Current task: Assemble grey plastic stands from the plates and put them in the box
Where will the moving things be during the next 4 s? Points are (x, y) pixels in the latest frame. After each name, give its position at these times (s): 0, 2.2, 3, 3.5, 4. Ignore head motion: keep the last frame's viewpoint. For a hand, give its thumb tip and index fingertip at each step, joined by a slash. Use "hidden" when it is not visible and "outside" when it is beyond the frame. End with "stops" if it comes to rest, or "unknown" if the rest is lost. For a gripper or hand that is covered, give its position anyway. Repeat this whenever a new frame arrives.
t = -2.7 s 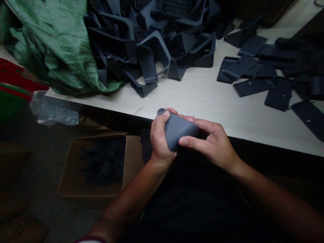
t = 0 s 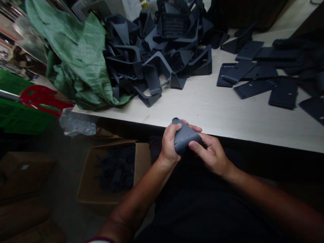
grey plastic stand with keyhole plate: (185, 136) hidden hidden (159, 140) (166, 144)

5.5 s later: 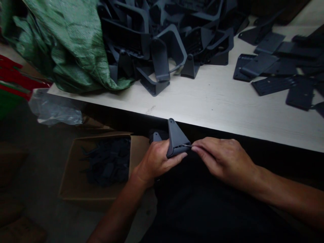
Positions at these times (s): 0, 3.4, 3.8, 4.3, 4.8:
grey plastic stand with keyhole plate: (177, 140) (136, 121) (164, 119) (191, 148) (203, 184)
left hand: (184, 155)/(178, 153) (132, 131)/(145, 139) (152, 132)/(167, 135) (174, 99)/(189, 115) (177, 125)/(188, 135)

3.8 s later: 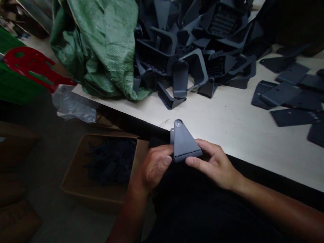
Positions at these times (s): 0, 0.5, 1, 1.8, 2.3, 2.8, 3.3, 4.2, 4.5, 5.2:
grey plastic stand with keyhole plate: (184, 144) (212, 182) (225, 228) (206, 234) (209, 202) (220, 168) (236, 167) (221, 143) (211, 148) (196, 147)
left hand: (174, 158)/(183, 157) (203, 134)/(214, 148) (210, 168)/(216, 175) (183, 174)/(192, 182) (186, 146)/(196, 158) (193, 134)/(194, 133) (215, 143)/(211, 152) (195, 121)/(205, 128) (206, 130)/(208, 130) (187, 131)/(190, 131)
right hand: (184, 159)/(182, 150) (211, 197)/(208, 181) outside/(217, 217) outside/(207, 230) (237, 217)/(213, 200) (240, 164)/(227, 169) (236, 142)/(226, 154) (234, 158)/(219, 152) (218, 157)/(209, 157) (202, 163)/(197, 146)

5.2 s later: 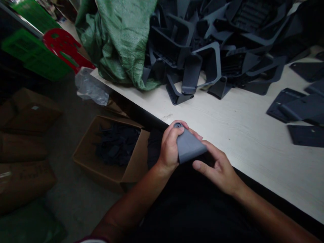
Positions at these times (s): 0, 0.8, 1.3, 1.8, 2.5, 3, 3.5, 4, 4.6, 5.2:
grey plastic stand with keyhole plate: (189, 146) (149, 147) hidden hidden hidden hidden hidden hidden hidden hidden
grey ribbed U-shaped bracket: (176, 94) (176, 94) (176, 94) (176, 94) (176, 94) (194, 104) (181, 104) (167, 65) (161, 57) (167, 86)
left hand: (183, 128)/(187, 128) (132, 140)/(137, 139) (127, 151)/(133, 150) (131, 147)/(132, 144) (162, 109)/(159, 94) (190, 100)/(198, 97) (181, 100)/(183, 100) (171, 55)/(160, 51) (157, 43)/(147, 50) (165, 71)/(157, 82)
right hand: (191, 163)/(191, 145) (187, 141)/(186, 139) (196, 138)/(193, 137) (193, 134)/(188, 136) (195, 135)/(189, 137) (199, 139)/(192, 144) (235, 137)/(228, 141) (232, 131)/(226, 135) (235, 131)/(228, 135) (232, 131)/(225, 134)

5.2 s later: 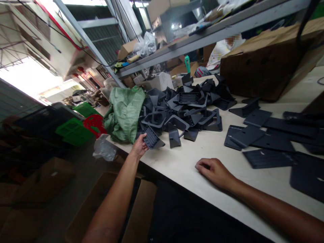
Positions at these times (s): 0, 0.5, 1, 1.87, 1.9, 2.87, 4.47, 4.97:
grey ribbed U-shaped bracket: (152, 140) (156, 144) (157, 140) (142, 141) (144, 140) (150, 148) (165, 166) (161, 164)
left hand: (147, 133)/(142, 141) (149, 138)/(152, 140) (150, 137)/(154, 137) (135, 136)/(139, 145) (137, 135)/(140, 144) (148, 136)/(148, 144) (157, 154)/(170, 153) unknown
right hand: (197, 166)/(196, 170) (195, 169)/(195, 171) (195, 168)/(196, 170) (193, 167)/(195, 170) (193, 166)/(194, 170) (193, 165)/(192, 165) unknown

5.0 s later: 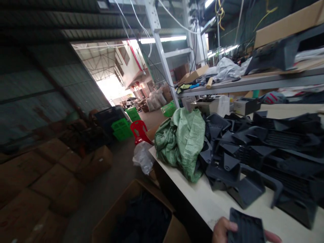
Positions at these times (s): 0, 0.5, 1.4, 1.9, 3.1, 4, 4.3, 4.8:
grey ribbed U-shaped bracket: outside outside (252, 234) (251, 234) (254, 231) (266, 237) outside outside
grey keyhole cover plate: hidden hidden outside (264, 240) outside outside outside outside

